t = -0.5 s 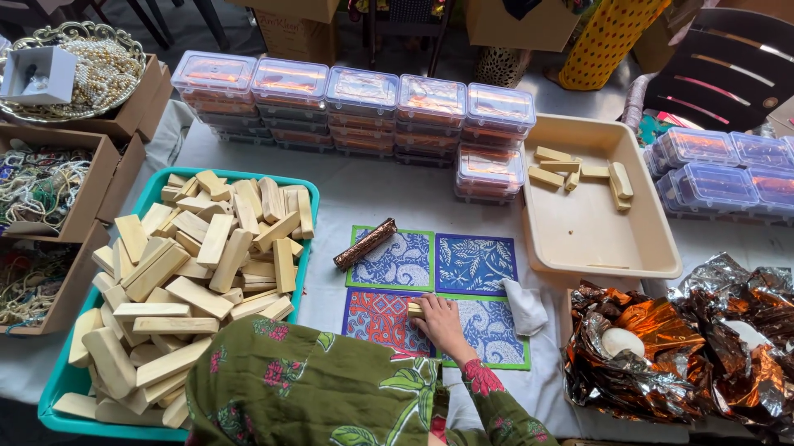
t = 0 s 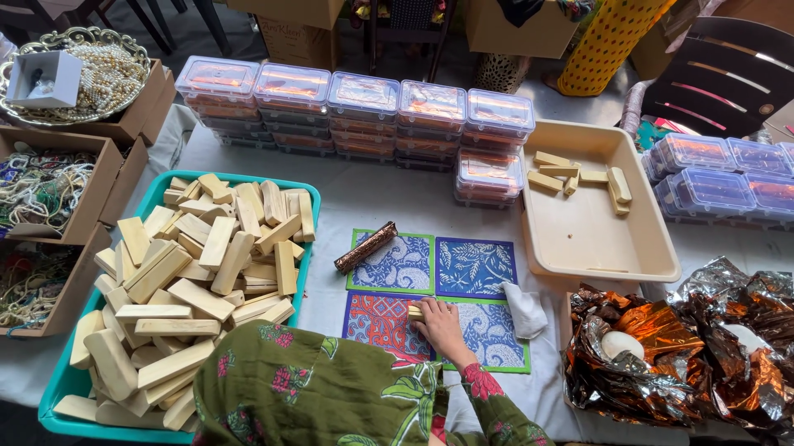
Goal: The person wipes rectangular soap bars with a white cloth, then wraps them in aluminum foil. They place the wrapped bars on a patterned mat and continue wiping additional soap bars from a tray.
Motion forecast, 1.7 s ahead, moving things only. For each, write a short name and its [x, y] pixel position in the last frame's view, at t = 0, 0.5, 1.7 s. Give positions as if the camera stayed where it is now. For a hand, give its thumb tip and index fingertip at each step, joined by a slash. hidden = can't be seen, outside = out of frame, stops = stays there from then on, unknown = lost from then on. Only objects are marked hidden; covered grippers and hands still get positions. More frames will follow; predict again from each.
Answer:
right hand: [412, 323]/[415, 301] [421, 327]/[418, 305] [453, 331]/[445, 307]

